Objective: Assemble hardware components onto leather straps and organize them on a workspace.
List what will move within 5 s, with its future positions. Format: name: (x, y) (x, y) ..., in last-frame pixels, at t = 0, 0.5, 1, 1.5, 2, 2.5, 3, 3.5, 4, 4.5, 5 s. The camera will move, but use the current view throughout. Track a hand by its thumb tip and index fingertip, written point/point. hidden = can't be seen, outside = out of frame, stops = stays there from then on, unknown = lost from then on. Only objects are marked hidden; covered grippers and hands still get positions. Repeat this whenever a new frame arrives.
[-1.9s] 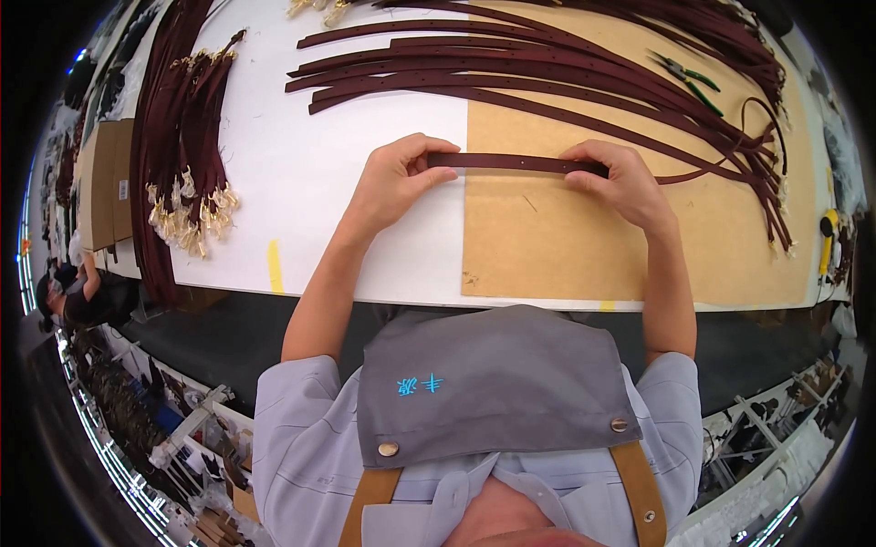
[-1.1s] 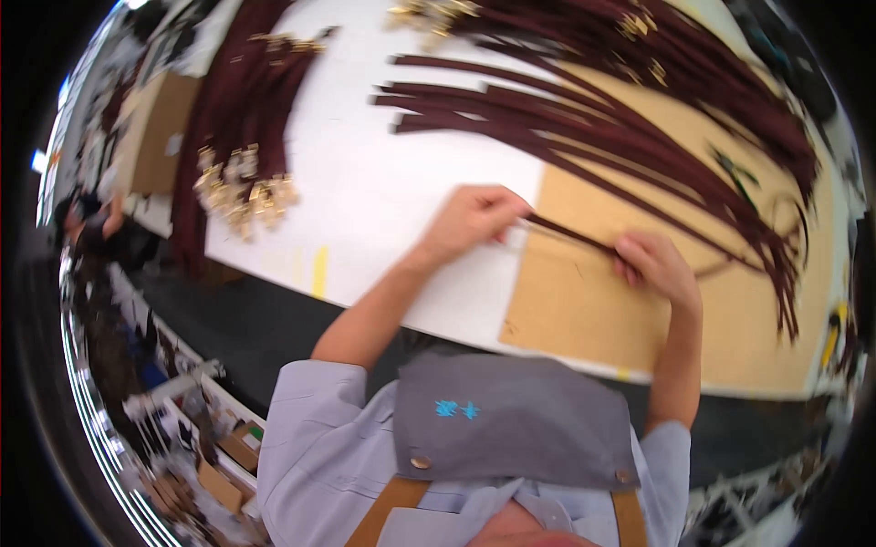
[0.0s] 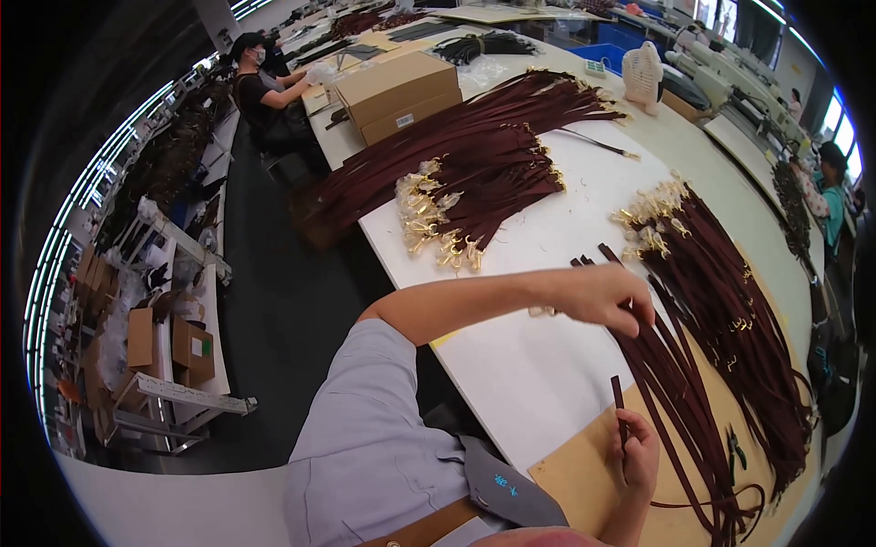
long burgundy leather strap: (624, 435) (636, 444) (654, 431) (646, 433) (666, 493) (714, 479) (701, 498) (688, 483) (679, 483) (684, 475) (696, 475)
short strap with gold buckle and clasp: (602, 304) (607, 362) (592, 362) (590, 362) (608, 377) (611, 400) (601, 395) (605, 391) (597, 393) (603, 392) (594, 387)
left hand: (629, 328)/(644, 318) (601, 377)/(617, 371) (649, 405)/(660, 393) (645, 402)/(657, 392) (647, 438)/(664, 430) (668, 458)/(674, 442) (660, 462)/(652, 455) (661, 458)/(649, 457) (653, 460)/(640, 458) stops
right hand: (624, 427)/(619, 419) (643, 428)/(628, 438) (658, 434)/(656, 428) (649, 435)/(649, 427) (642, 437)/(638, 426) (750, 493)/(742, 467) (692, 477)/(683, 467) (712, 495)/(699, 483) (708, 491)/(692, 481) (716, 487)/(699, 478) (682, 460)/(675, 453)

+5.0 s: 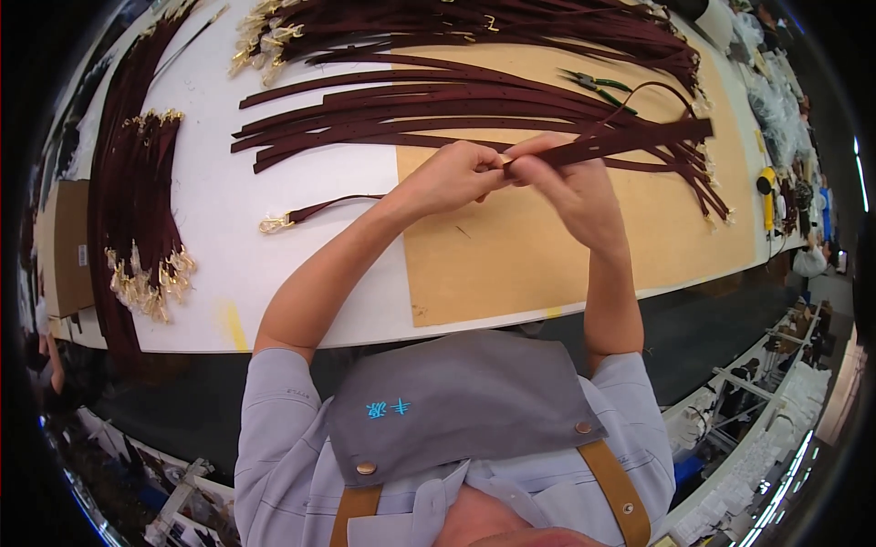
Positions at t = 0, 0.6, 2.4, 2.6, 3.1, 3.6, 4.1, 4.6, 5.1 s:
long burgundy leather strap: (582, 149) (492, 221) (561, 175) (540, 161) (514, 188) (491, 204) (526, 156) (544, 178) (588, 187)
short strap with gold buckle and clasp: (372, 197) (366, 209) (365, 223) (340, 221) (326, 221) (354, 193) (399, 156) (432, 184) (426, 192)
left hand: (511, 178)/(501, 182) (494, 221)/(497, 222) (495, 215)/(493, 203) (479, 212)/(477, 199) (460, 219)/(463, 201) (446, 192)/(446, 185) (373, 131)/(396, 120) (452, 187)/(449, 189) (454, 188)/(461, 188)
right hand: (539, 156)/(525, 155) (516, 215)/(527, 209) (512, 207)/(522, 208) (493, 198)/(498, 195) (483, 201)/(485, 206) (474, 199)/(471, 206) (561, 173)/(560, 179) (584, 179)/(584, 182) (611, 96)/(616, 83)

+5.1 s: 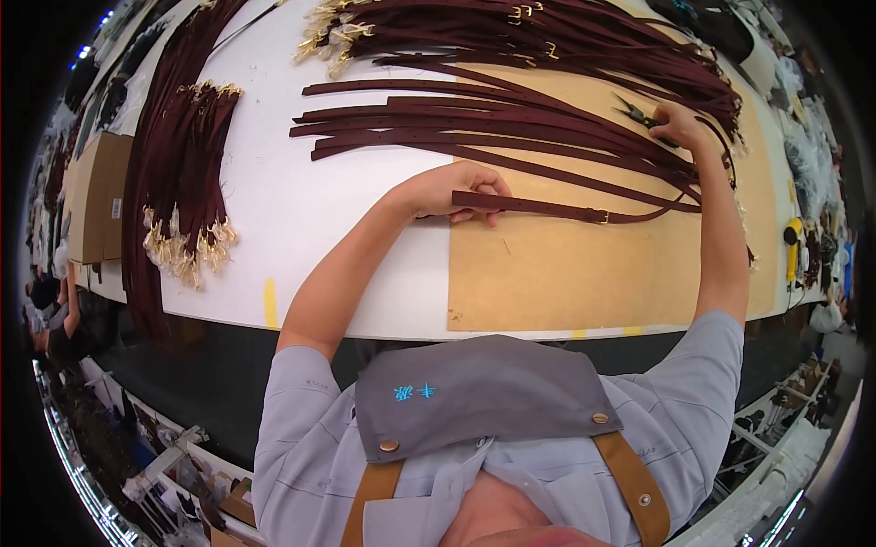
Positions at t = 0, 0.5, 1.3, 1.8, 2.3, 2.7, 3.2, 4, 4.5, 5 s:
long burgundy leather strap: (623, 219) (625, 222) (573, 204) (555, 201) (554, 209) (533, 212) (536, 223) (610, 206) (526, 203) (617, 205)
short strap with gold buckle and clasp: (472, 205) (468, 214) (462, 204) (473, 206) (480, 210) (488, 204) (501, 212) (473, 222) (496, 209) (499, 211)
green-handled pliers: (646, 120) (667, 94) (640, 187) (595, 190) (580, 193) (560, 195) (552, 205) (603, 103) stops
left hand: (499, 205)/(505, 206) (498, 217)/(490, 225) (503, 186)/(500, 198) (508, 191)/(506, 200) (509, 199)/(512, 208) (506, 201)/(514, 206) (502, 216)/(502, 223) (491, 205)/(491, 218) (495, 211)/(494, 220) (496, 212)/(497, 221)
right hand: (651, 131)/(657, 120) (674, 111)/(687, 106) (613, 207)/(599, 194) (633, 199)/(628, 154) (625, 196)/(620, 151) (600, 191)/(597, 162) (575, 200)/(584, 190) (479, 240)/(476, 222) (537, 197)/(548, 201) (529, 205)/(538, 210)

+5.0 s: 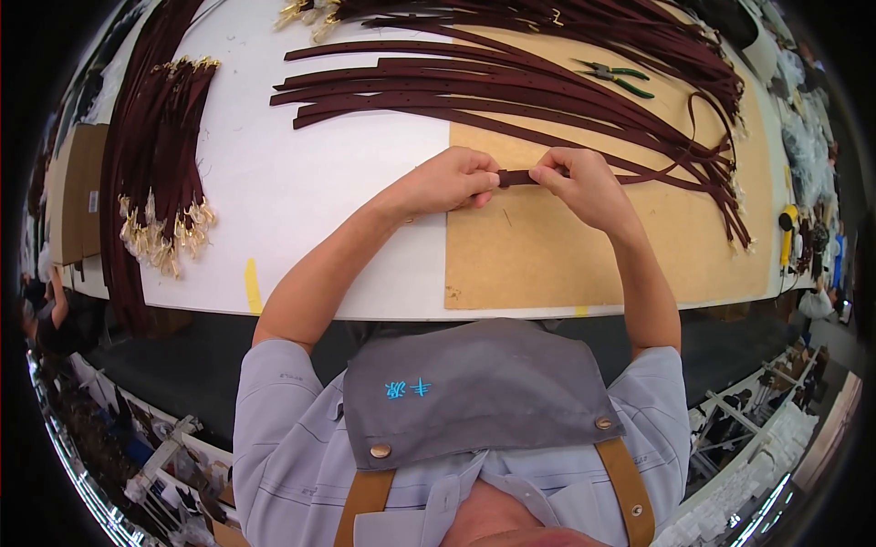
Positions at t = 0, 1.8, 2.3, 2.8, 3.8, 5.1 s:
long burgundy leather strap: (627, 179) (609, 145) (620, 157) (635, 155) (665, 16) hidden
short strap with gold buckle and clasp: (501, 179) (486, 154) (455, 151) (460, 140) outside hidden
left hand: (497, 181)/(499, 190) (483, 166)/(479, 147) (450, 157)/(458, 135) (461, 147)/(461, 128) outside (392, 143)/(387, 151)
right hand: (534, 173)/(542, 180) (506, 149)/(514, 158) (533, 131)/(536, 159) (548, 129)/(560, 153) (775, 107)/(778, 99) (660, 173)/(663, 173)

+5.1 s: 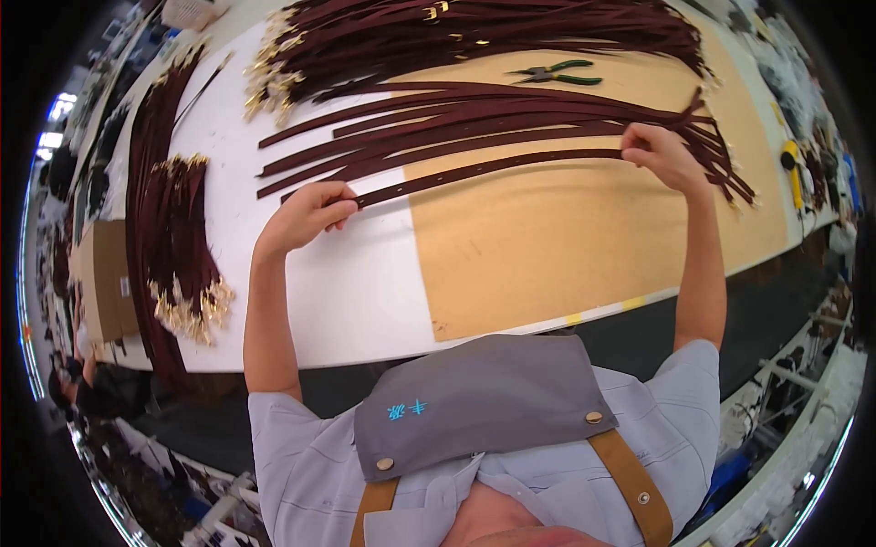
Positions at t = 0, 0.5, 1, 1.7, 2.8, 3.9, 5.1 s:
long burgundy leather strap: (547, 156) (457, 193) (467, 200) (489, 211) (473, 211) (525, 209) (582, 163)
short strap with gold buckle and clasp: hidden hidden hidden hidden (206, 244) (331, 253) (373, 241)
left hand: (356, 207)/(355, 215) (399, 215)/(402, 208) (393, 213)/(395, 219) (393, 209)/(394, 229) (179, 197)/(178, 197) (426, 186)/(420, 151) (534, 182)/(521, 186)
right hand: (621, 155)/(625, 154) (472, 193)/(474, 191) (480, 193)/(480, 194) (486, 199)/(481, 213) (440, 208)/(442, 212) (473, 166)/(462, 167) (611, 148)/(599, 140)

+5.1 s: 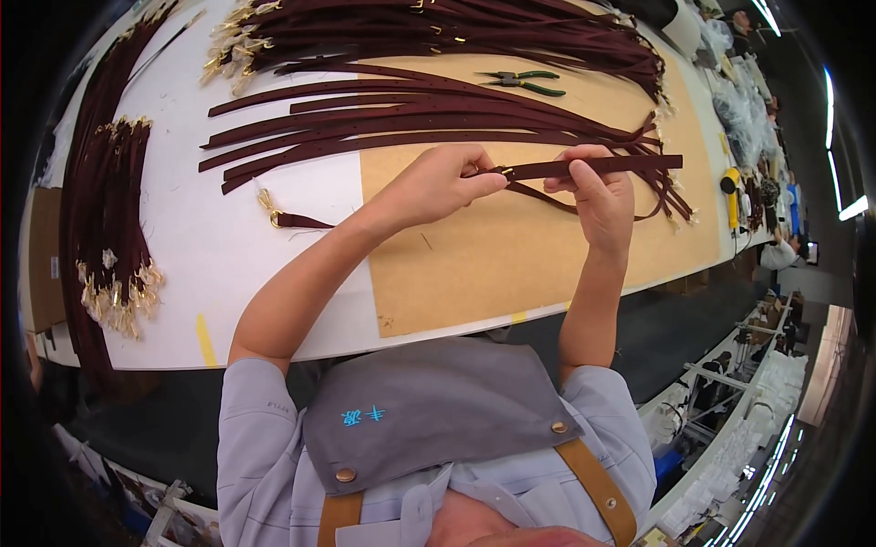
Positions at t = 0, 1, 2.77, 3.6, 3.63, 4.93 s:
long burgundy leather strap: (550, 170) (529, 170) (494, 199) (490, 207) (490, 208) (480, 223)
short strap with gold buckle and clasp: (326, 226) (310, 224) (309, 239) (306, 239) (306, 239) (298, 243)
left hand: (501, 182)/(486, 185) (475, 199)/(464, 205) (446, 207)/(453, 195) (440, 221)/(445, 223) stops
right hand: (581, 160)/(570, 151) (491, 183)/(490, 178) (474, 196)/(482, 194) (467, 215)/(466, 216) stops

